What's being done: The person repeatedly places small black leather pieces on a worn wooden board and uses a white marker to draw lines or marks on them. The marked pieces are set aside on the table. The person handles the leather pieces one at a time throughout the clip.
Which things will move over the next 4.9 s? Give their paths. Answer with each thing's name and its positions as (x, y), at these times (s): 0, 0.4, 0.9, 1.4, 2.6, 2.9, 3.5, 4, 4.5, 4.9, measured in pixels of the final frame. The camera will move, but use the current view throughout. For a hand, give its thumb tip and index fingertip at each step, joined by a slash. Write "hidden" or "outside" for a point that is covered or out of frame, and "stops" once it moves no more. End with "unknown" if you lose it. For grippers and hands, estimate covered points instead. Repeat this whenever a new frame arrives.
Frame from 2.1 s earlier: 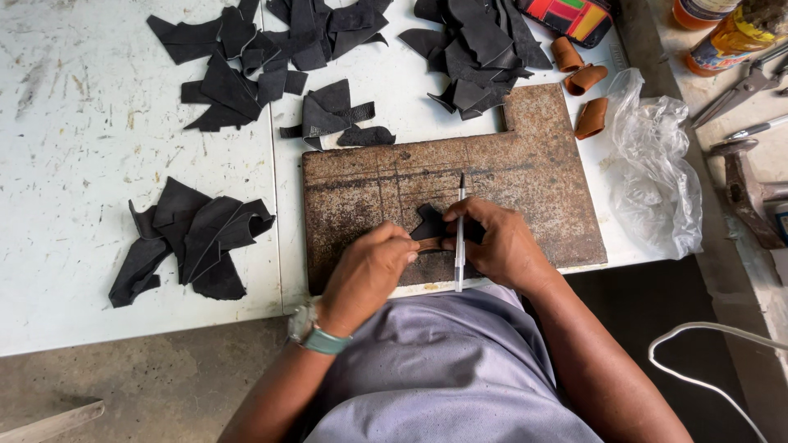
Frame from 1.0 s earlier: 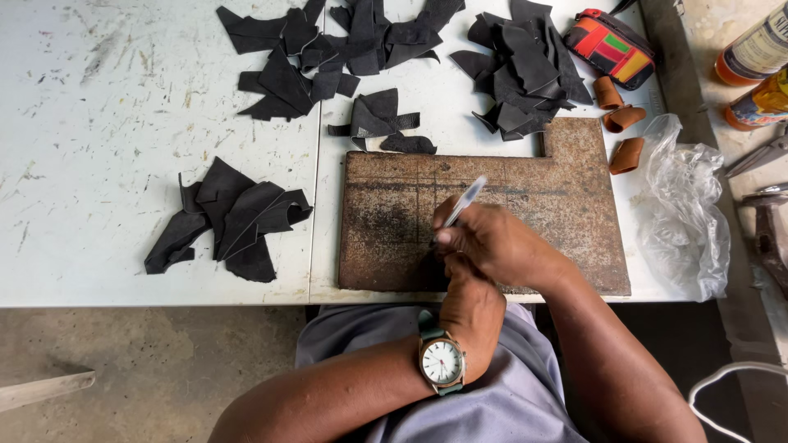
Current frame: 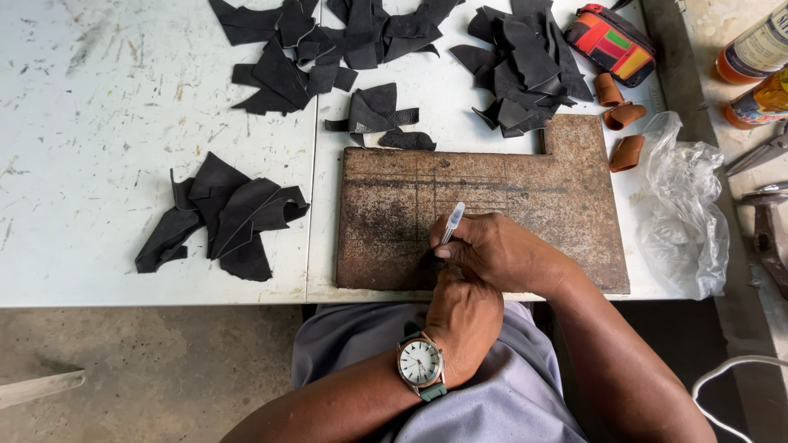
white marker pen: (451, 225) (449, 229) (459, 220) (500, 212) (508, 244) (486, 244) (492, 243) (557, 203) (499, 205) (533, 258)
brown leather template strip: hidden hidden hidden (453, 248) hidden hidden hidden (443, 245) (410, 220) (435, 228)
pointed black leather piece: (430, 262) (428, 262) (432, 259) (455, 239) (465, 234) (463, 229) (462, 229) (464, 246) (475, 223) (493, 242)
left hand: (483, 308)/(476, 311) (483, 310)/(475, 312) (480, 308)/(471, 307) (470, 292)/(457, 257) (436, 246)/(467, 248) (431, 247)/(455, 249) (437, 248)/(458, 249) (431, 247)/(428, 242) (404, 228)/(402, 220) (423, 235)/(421, 228)
right hand: (437, 251)/(438, 244) (436, 251)/(436, 244) (441, 248)/(443, 235) (481, 236)/(482, 228) (483, 261)/(483, 250) (466, 259)/(466, 250) (471, 256)/(469, 248) (546, 224)/(530, 207) (497, 232)/(506, 223) (522, 283)/(528, 267)

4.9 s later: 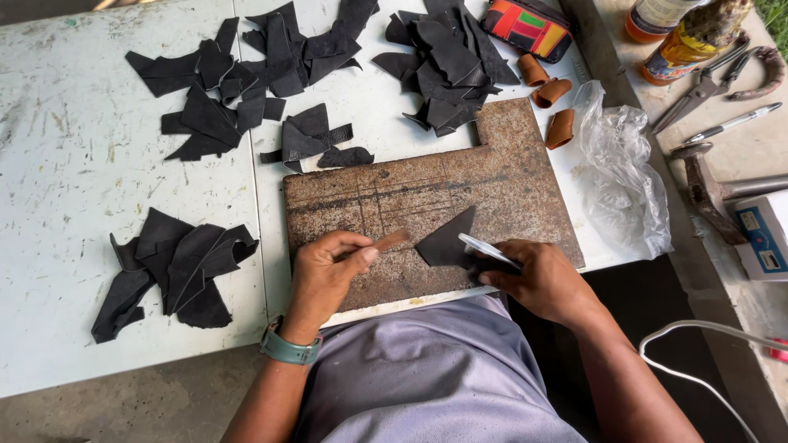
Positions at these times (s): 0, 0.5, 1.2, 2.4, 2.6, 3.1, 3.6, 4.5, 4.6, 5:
white marker pen: (489, 251) (477, 300) (520, 223) (436, 308) (430, 313) (429, 314) (487, 209) (398, 230) (395, 231) (420, 219)
brown leather template strip: (387, 241) (450, 254) (452, 249) (416, 256) (415, 254) (417, 255) (417, 257) hidden hidden hidden
pointed black leather piece: (448, 242) (456, 235) (453, 225) (415, 237) (415, 236) (415, 235) (410, 240) (390, 260) (387, 260) (395, 259)
left hand: (376, 251)/(374, 243) (437, 250)/(434, 242) (437, 263)/(422, 232) (401, 259)/(390, 239) (403, 261)/(395, 238) (402, 265)/(406, 248) (430, 290)/(423, 265) (439, 309)/(432, 305) (437, 308)/(430, 304) (432, 301)/(420, 274)
right hand: (482, 278)/(487, 260) (489, 312)/(467, 258) (484, 252)/(472, 248) (450, 311)/(434, 260) (454, 312)/(432, 256) (455, 311)/(431, 257) (440, 228)/(439, 228) (386, 261)/(388, 247) (387, 260)/(389, 248) (405, 251)/(410, 238)

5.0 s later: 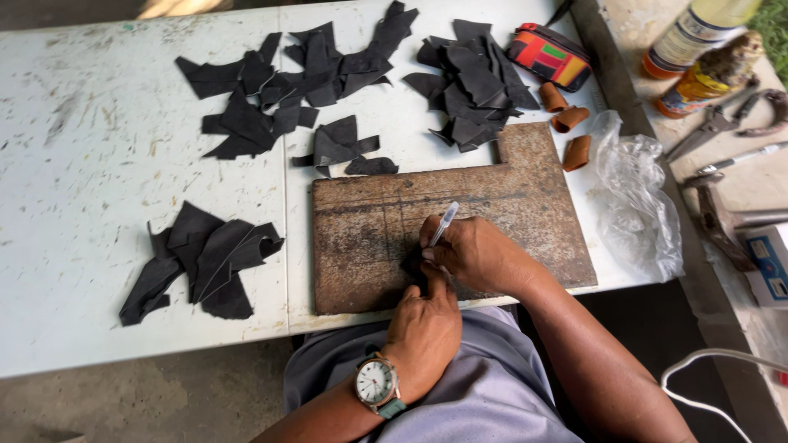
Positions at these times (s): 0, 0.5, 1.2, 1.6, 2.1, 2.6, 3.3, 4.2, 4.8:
white marker pen: (442, 226) (432, 226) (435, 220) (476, 227) (483, 236) (484, 244) (477, 255) (461, 266) (491, 250)
pointed black leather piece: (414, 265) (410, 261) (413, 264) (428, 246) (436, 238) stops
left hand: (447, 308)/(437, 281) (442, 305)/(436, 273) (443, 308)/(439, 276) (438, 306)/(435, 280) (426, 284)/(450, 266) (418, 270)/(440, 266) (418, 262)/(442, 260) (413, 260)/(436, 259) (421, 264)/(442, 263)
right hand: (426, 255)/(432, 244) (427, 257)/(430, 247) (419, 251)/(424, 241) (457, 254)/(462, 245) (466, 261)/(472, 253) (456, 271)/(462, 262) (452, 271)/(455, 262) (440, 281)/(439, 269) (465, 266)/(468, 258)

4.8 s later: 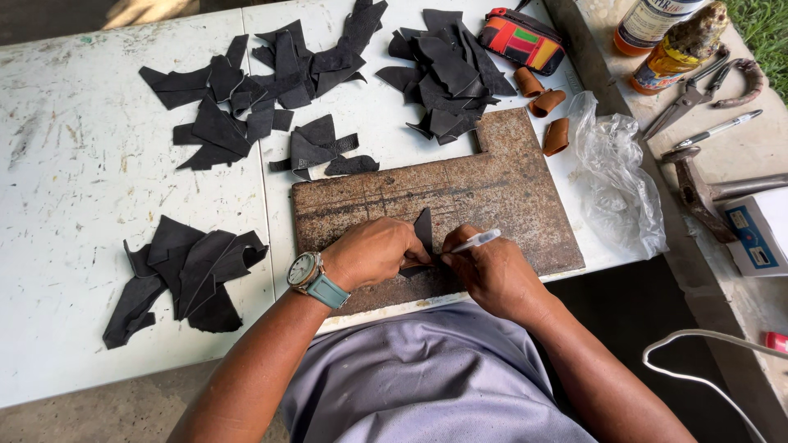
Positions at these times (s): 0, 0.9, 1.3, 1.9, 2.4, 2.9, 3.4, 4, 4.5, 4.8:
white marker pen: (472, 242) (399, 227) (411, 226) (455, 229) (410, 254) (496, 198) (507, 200) (474, 205) (422, 224) (475, 193)
brown leather template strip: hidden hidden hidden hidden hidden (470, 209) (470, 210) (454, 221) (410, 251) (449, 239)
pointed black leather piece: (422, 234) (388, 264) (394, 268) (414, 241) (423, 239) (228, 269) (223, 264) stops
wedge-shaped black leather piece: (219, 127) (219, 127) (219, 127) (219, 127) (219, 127) (219, 127) (215, 134) (282, 133) (384, 199) (434, 216)
forked black leather scrap: (203, 153) (203, 153) (203, 153) (203, 153) (203, 153) (203, 153) (203, 153) (245, 134) (259, 149) (259, 149)
left hand: (404, 262)/(425, 260) (439, 311)/(434, 306) (436, 310)/(428, 301) (416, 294)/(418, 272) (408, 271)/(392, 248) (217, 269)/(202, 249) (258, 142)/(198, 112) (276, 162)/(271, 148) (358, 191)/(353, 162) (417, 233)/(421, 204)
right hand: (447, 260)/(449, 252) (394, 263)/(392, 254) (398, 256)/(400, 247) (441, 262)/(441, 252) (430, 270)/(432, 253) (481, 224)/(482, 220) (482, 226)/(480, 220) (463, 228)/(458, 225) (422, 252)/(420, 251) (456, 237)/(450, 233)

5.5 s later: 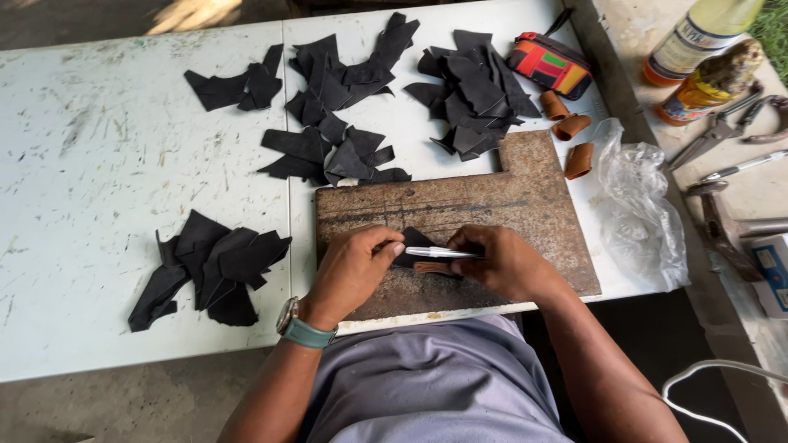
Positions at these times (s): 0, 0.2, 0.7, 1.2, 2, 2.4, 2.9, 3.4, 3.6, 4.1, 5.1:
white marker pen: (441, 252) (431, 248) (428, 249) (501, 278) (463, 276) (459, 277) (525, 244) (504, 251) (478, 263) stops
brown leather template strip: (432, 267) (422, 265) (418, 278) (420, 267) (416, 264) (413, 262) (417, 263) (418, 264) (418, 263) (418, 264) (411, 255)
wedge-shaped black leather piece: (421, 244) (413, 246) (423, 259) (431, 250) (421, 248) (419, 246) (434, 248) (433, 249) (426, 247) (424, 247) (430, 257)
left hand: (397, 247)/(396, 236) (400, 269)/(400, 234) (410, 270)/(417, 240) (410, 277)/(408, 239) (394, 261)/(398, 233) (400, 266)/(399, 231) (401, 264)/(400, 237) (401, 264)/(399, 239) (400, 263)/(399, 240) (400, 264)/(401, 237) (406, 257)/(417, 246)
right hand: (456, 268)/(455, 257) (443, 267)/(447, 254) (441, 263)/(446, 247) (455, 277)/(459, 253) (433, 273)/(438, 247) (435, 272)/(439, 249) (483, 228)/(490, 212) (463, 241)/(468, 225) (448, 263)/(453, 239) (442, 267)/(450, 239) (446, 257)/(449, 234)

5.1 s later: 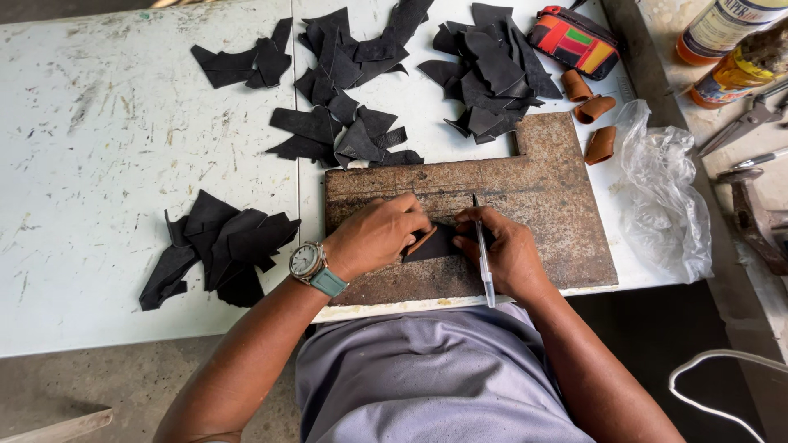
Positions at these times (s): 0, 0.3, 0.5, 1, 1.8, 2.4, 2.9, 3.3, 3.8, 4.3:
white marker pen: (483, 251) (485, 251) (485, 250) (473, 255) (480, 264) (490, 257) (481, 268) (478, 267) (471, 270) (463, 275)
brown leather template strip: (420, 240) (427, 253) (429, 255) (430, 241) (426, 253) (438, 251) (432, 252) (428, 253) (428, 253) hidden
wedge-shaped black leather piece: (440, 242) (445, 241) (446, 244) (432, 241) (432, 235) (432, 234) (432, 235) (432, 234) (433, 234) (422, 239)
left hand: (415, 242)/(425, 231) (425, 246)/(438, 243) (425, 243)/(446, 238) (410, 247)/(412, 241) (410, 253)/(414, 245) (416, 262)/(413, 264) (428, 283)/(426, 274) (408, 257)/(419, 246) (413, 253)/(426, 245) (442, 286)/(429, 265)
right hand: (456, 242)/(460, 218) (458, 241)/(462, 220) (458, 240)/(463, 218) (454, 245)/(456, 226) (454, 255)/(453, 236) (457, 244)/(455, 229) (455, 254)/(454, 237) (453, 254)/(451, 236) (451, 255)/(449, 238) (447, 266)/(444, 244)

